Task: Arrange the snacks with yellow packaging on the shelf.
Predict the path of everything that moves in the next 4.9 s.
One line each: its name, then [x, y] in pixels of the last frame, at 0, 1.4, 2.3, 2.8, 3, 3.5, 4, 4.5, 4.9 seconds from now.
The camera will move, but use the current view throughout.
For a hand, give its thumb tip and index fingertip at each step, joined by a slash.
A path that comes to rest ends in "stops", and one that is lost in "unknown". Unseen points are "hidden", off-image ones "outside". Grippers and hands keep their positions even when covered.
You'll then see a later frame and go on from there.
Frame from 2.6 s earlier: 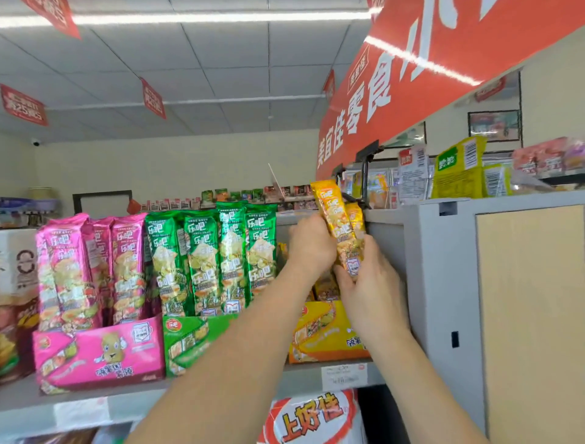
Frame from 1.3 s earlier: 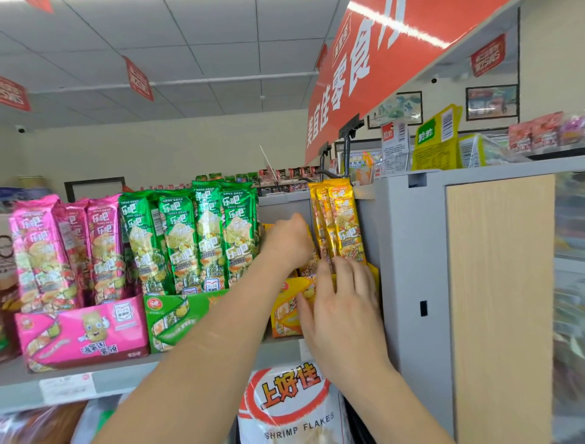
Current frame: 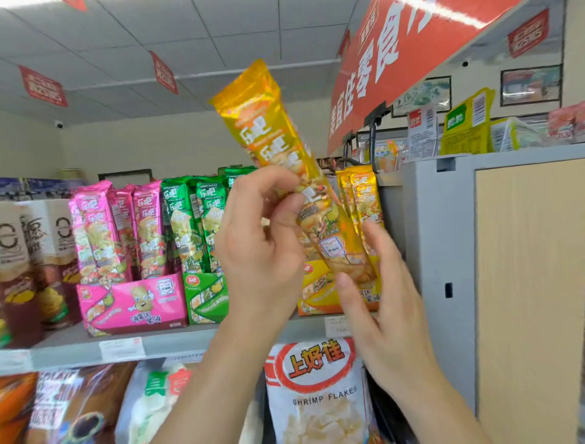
yellow snack packet: [297, 179] [288, 372] [148, 373] [88, 362] [109, 334] [138, 327] [154, 344] [133, 342] [145, 337]
left hand: [287, 192]/[300, 184] [225, 278]/[265, 294] unknown
right hand: [341, 274]/[362, 220] outside/[318, 391] outside/[185, 392] outside/[135, 418] outside/[123, 410] [141, 437]/[164, 399] outside/[169, 426] outside/[162, 424] [202, 429]/[176, 442]

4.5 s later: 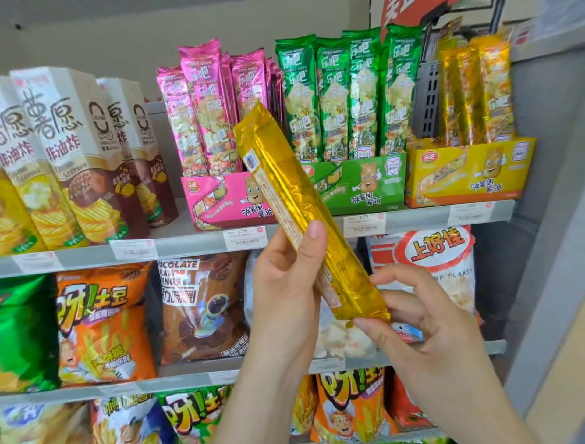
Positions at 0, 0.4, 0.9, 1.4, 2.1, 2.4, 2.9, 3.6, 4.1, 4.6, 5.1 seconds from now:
yellow snack packet: [309, 215] [309, 213] [352, 194] [471, 135] outside [488, 61] [428, 117] [432, 111] [434, 131] stops
yellow snack packet: [440, 129] [440, 129] [440, 129] [440, 129] [440, 129] [440, 129] [440, 129] [440, 129] [436, 100] outside [558, 162]
left hand: [326, 223]/[328, 223] [299, 209]/[314, 198] [340, 198]/[368, 194] [511, 107]/outside outside [485, 35]/outside [417, 106]/[417, 48] [425, 86]/[419, 47] [416, 134]/[404, 106] outside [412, 134]/[382, 136]
right hand: [356, 325]/[369, 281] [386, 290]/[384, 296] [392, 311]/[379, 270] [460, 261]/[486, 231] [460, 151]/[472, 114] [447, 169]/[453, 157] [450, 187]/[454, 161] [451, 184]/[452, 152] [462, 167]/[463, 145] [489, 158]/[506, 110] [501, 234]/[475, 220]

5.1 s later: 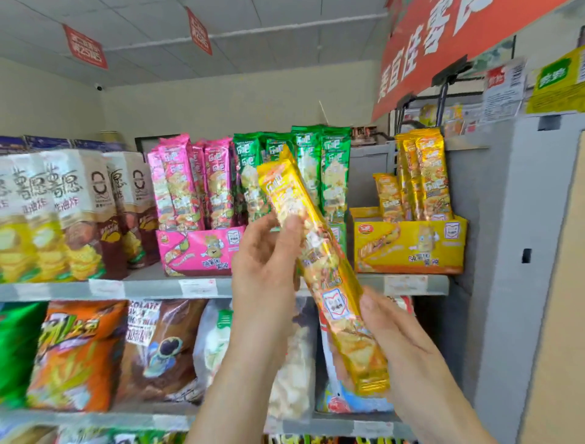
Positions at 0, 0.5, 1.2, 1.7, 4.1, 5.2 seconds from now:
yellow snack packet: [322, 270] [178, 346] [146, 331] [129, 334] [231, 304] [410, 142]
left hand: [300, 220]/[296, 215] [182, 235]/[199, 230] [216, 310]/[231, 306] [154, 280]/[164, 278] [231, 276]/[257, 272] [407, 113]/[402, 54]
right hand: [351, 315]/[330, 300] [224, 430]/[236, 355] [220, 377]/[219, 339] [198, 390]/[223, 339] [295, 359]/[312, 354] [391, 237]/[399, 218]

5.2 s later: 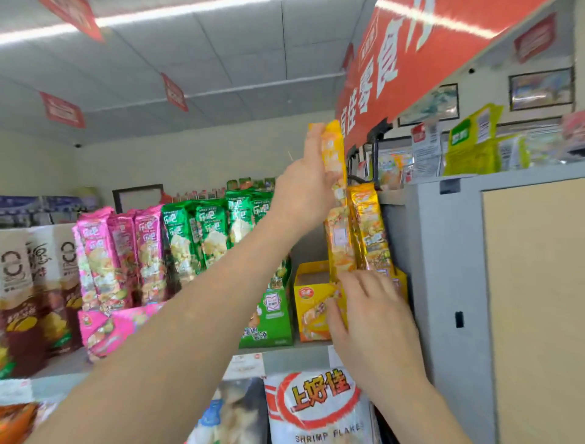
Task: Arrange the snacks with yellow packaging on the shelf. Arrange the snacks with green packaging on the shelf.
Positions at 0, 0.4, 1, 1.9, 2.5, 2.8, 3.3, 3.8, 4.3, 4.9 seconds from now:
yellow snack packet: [336, 203] [339, 236] [337, 235] [330, 251] stops
green snack packet: [268, 242] [268, 242] [268, 242] [268, 245] [266, 215] [317, 184] [270, 297] [257, 316] [245, 320] [204, 349]
left hand: [333, 174]/[320, 123] [337, 225]/[310, 197] [344, 254]/[317, 225] [226, 315]/[236, 296] [254, 244]/[246, 187] [247, 234]/[248, 184] [255, 406]/[249, 336] [218, 432]/[206, 339] [234, 434]/[211, 366] outside/[172, 437]
right hand: [330, 302]/[338, 280] [342, 317]/[342, 288] [339, 300]/[340, 286] [242, 250]/[282, 219] [249, 216]/[259, 206] [317, 159]/[305, 148] [290, 266]/[263, 265] [262, 309]/[255, 278] [209, 332]/[248, 273] [195, 353]/[225, 300]

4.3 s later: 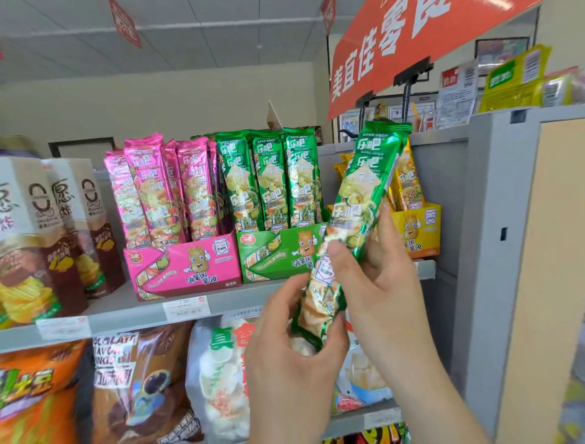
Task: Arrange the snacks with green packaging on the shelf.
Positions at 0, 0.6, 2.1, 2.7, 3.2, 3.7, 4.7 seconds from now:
green snack packet: [349, 233] [327, 254] [274, 302] [307, 309] [319, 346] [324, 361] [346, 313]
left hand: [353, 323]/[325, 272] [325, 341]/[312, 326] [210, 367]/[198, 340] [216, 343]/[206, 300] [282, 317]/[283, 293] [274, 309]/[260, 292] [248, 347]/[250, 344]
right hand: [325, 242]/[346, 193] [323, 257]/[353, 208] [345, 242]/[326, 247] [393, 286]/[382, 296] [304, 336]/[291, 305] [303, 338]/[289, 317] [415, 280]/[451, 252]

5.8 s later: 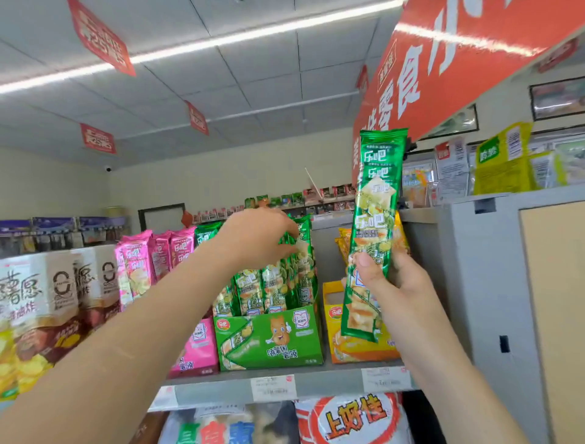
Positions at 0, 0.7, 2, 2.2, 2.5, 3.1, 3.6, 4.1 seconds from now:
green snack packet: [373, 236] [328, 222] [298, 250] [299, 255] [296, 257] [297, 252] stops
green snack packet: hidden hidden hidden hidden hidden [338, 317] [332, 358] [353, 341]
left hand: [297, 247]/[297, 231] [298, 236]/[279, 244] [299, 228]/[298, 185] [291, 229]/[300, 193] [292, 234]/[298, 195] [292, 227]/[300, 202] [307, 247]/[306, 217] [308, 253]/[321, 212]
right hand: [354, 251]/[352, 238] [308, 237]/[319, 226] [292, 280]/[297, 270] [319, 229]/[321, 212] [296, 239]/[298, 223] [282, 271]/[281, 245] [295, 292]/[295, 266] [337, 278]/[343, 254]

